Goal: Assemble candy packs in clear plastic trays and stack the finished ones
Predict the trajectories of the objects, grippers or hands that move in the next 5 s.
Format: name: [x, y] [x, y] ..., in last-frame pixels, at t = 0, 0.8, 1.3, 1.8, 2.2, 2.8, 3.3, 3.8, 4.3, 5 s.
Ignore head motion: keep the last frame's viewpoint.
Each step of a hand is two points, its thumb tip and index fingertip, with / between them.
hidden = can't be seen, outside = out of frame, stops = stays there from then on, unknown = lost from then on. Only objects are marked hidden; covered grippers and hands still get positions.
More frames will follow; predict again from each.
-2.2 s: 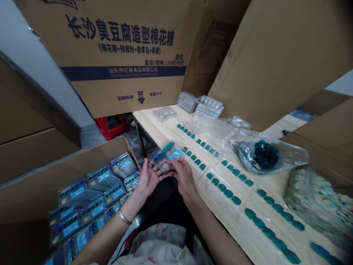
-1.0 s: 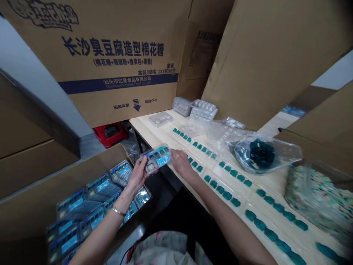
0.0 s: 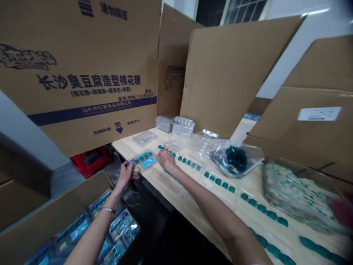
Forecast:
clear plastic tray: hidden [203, 147] [238, 158] [280, 201] [288, 220] [288, 223] [287, 226] stops
left hand: [136, 160]/[131, 160] [207, 144]/[200, 144] [229, 151]/[223, 149] [266, 195]/[260, 187] [274, 204]/[269, 200] [273, 206]/[266, 203] [271, 207]/[265, 205] [274, 208]/[267, 206] stops
right hand: [157, 155]/[158, 158] [240, 179]/[235, 179] [264, 175]/[275, 159] [326, 206]/[313, 198] [344, 191]/[333, 190] [314, 182]/[305, 181] [311, 186]/[309, 185] [304, 197]/[300, 193] [297, 200]/[290, 196] [295, 196]/[294, 195]

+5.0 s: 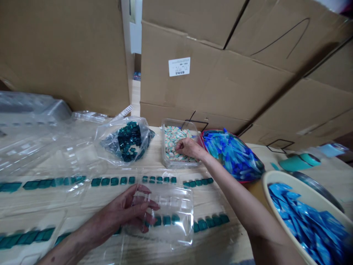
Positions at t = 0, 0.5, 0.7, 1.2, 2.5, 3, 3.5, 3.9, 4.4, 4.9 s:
right hand: [178, 152]/[177, 152] [178, 153]/[177, 153] [178, 153]/[177, 154] [179, 153]/[177, 152] [181, 151]/[179, 151] [183, 147]/[184, 143] [181, 147]/[182, 145] [183, 150]/[180, 146] [181, 149]/[182, 148] [180, 150]/[180, 149]

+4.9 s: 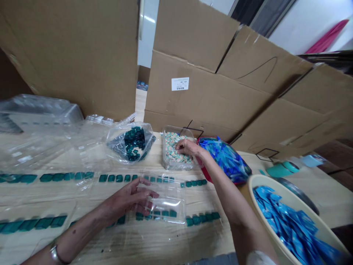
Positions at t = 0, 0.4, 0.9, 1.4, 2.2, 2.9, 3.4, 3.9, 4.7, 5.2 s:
clear plastic tray: [159, 200] [154, 193] [149, 192] [147, 198] [159, 196] [161, 197] [162, 196] [161, 193] [161, 192] [156, 188]
stack of small pastel candies: hidden [179, 148] [145, 195] [144, 200] [145, 201] [146, 201] [147, 200] [145, 199] [145, 198] [143, 195]
left hand: [149, 191]/[150, 186] [147, 182]/[149, 183] [143, 181]/[150, 182] [144, 185]/[148, 186] [146, 183]/[151, 183] [147, 182]/[152, 183] [147, 182]/[151, 183] [146, 182]/[151, 182] [146, 181]/[150, 182] [143, 177]/[148, 179]
right hand: [178, 153]/[178, 152] [178, 151]/[179, 150] [148, 194]/[148, 192] [148, 196]/[146, 200] [174, 153]/[175, 152] [172, 149]/[169, 147] [172, 149]/[170, 148] [172, 149]/[170, 148] [172, 150]/[172, 148] [172, 154]/[172, 152]

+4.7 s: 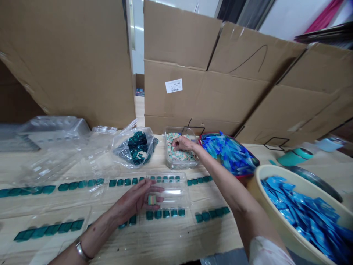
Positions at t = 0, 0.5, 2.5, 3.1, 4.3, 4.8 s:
clear plastic tray: [167, 191] [162, 188] [166, 196] [165, 198] [172, 202] [169, 202]
stack of small pastel candies: [152, 199] [150, 196] [151, 201] [152, 208] stops
thin blue stick packet: hidden hidden hidden [160, 182] [171, 188] [171, 186]
left hand: [151, 182]/[156, 183] [148, 179]/[153, 180] [153, 186]/[158, 184] [157, 197]/[161, 190] [157, 199]/[156, 173] [159, 200]/[157, 172]

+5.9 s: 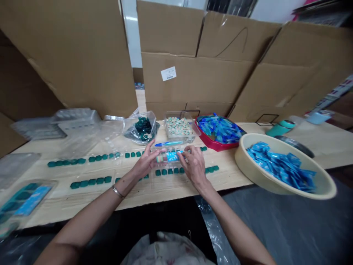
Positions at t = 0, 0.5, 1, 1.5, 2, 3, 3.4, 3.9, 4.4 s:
clear plastic tray: [169, 153] [88, 162] [8, 255] [46, 232] [57, 223] [98, 187] [98, 192] [29, 211] [29, 202]
clear tray of green candies: [67, 163] [67, 163] [67, 163] [62, 161] [52, 160] [82, 187] [83, 191] [8, 212] [16, 201]
stack of small pastel candies: [160, 158] [49, 189] outside outside outside [80, 216] [77, 224] outside outside
thin blue stick packet: [168, 144] [61, 154] outside outside [8, 234] [49, 212] [47, 216] outside outside
light blue sachet: [174, 156] [91, 163] [0, 256] [39, 234] [51, 224] [95, 186] [96, 190] [22, 217] [27, 203]
left hand: [160, 152]/[155, 139] [44, 180]/[35, 160] outside outside outside [31, 236]/[54, 210] [47, 224]/[46, 218] outside outside
right hand: [181, 153]/[182, 154] [137, 163]/[133, 163] [65, 177]/[67, 166] [68, 169]/[66, 171] [60, 159]/[58, 163] [83, 213]/[92, 215] [94, 201]/[103, 201] [23, 199]/[24, 193] [29, 189]/[35, 185]

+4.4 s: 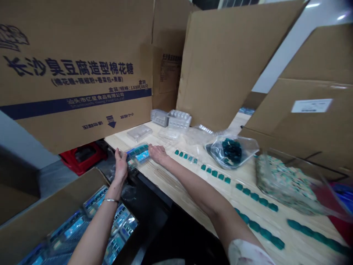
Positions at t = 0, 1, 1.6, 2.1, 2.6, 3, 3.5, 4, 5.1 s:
clear plastic tray: [170, 137] [170, 137] [175, 138] [267, 170] [349, 227] [347, 224] [332, 209] [325, 202] [315, 200]
left hand: [129, 152]/[123, 147] [171, 150]/[171, 149] [174, 138]/[174, 137] [223, 178]/[239, 179] [273, 189]/[270, 187] [274, 194]/[276, 197] [267, 195]/[269, 197] [268, 196]/[269, 199] [264, 194]/[266, 198]
right hand: [149, 150]/[150, 149] [180, 200]/[177, 196] [204, 203]/[200, 205] [261, 172]/[259, 160] [348, 214]/[338, 200] [324, 194]/[315, 191] [319, 199]/[315, 199] [324, 204]/[323, 206] [304, 190]/[307, 192]

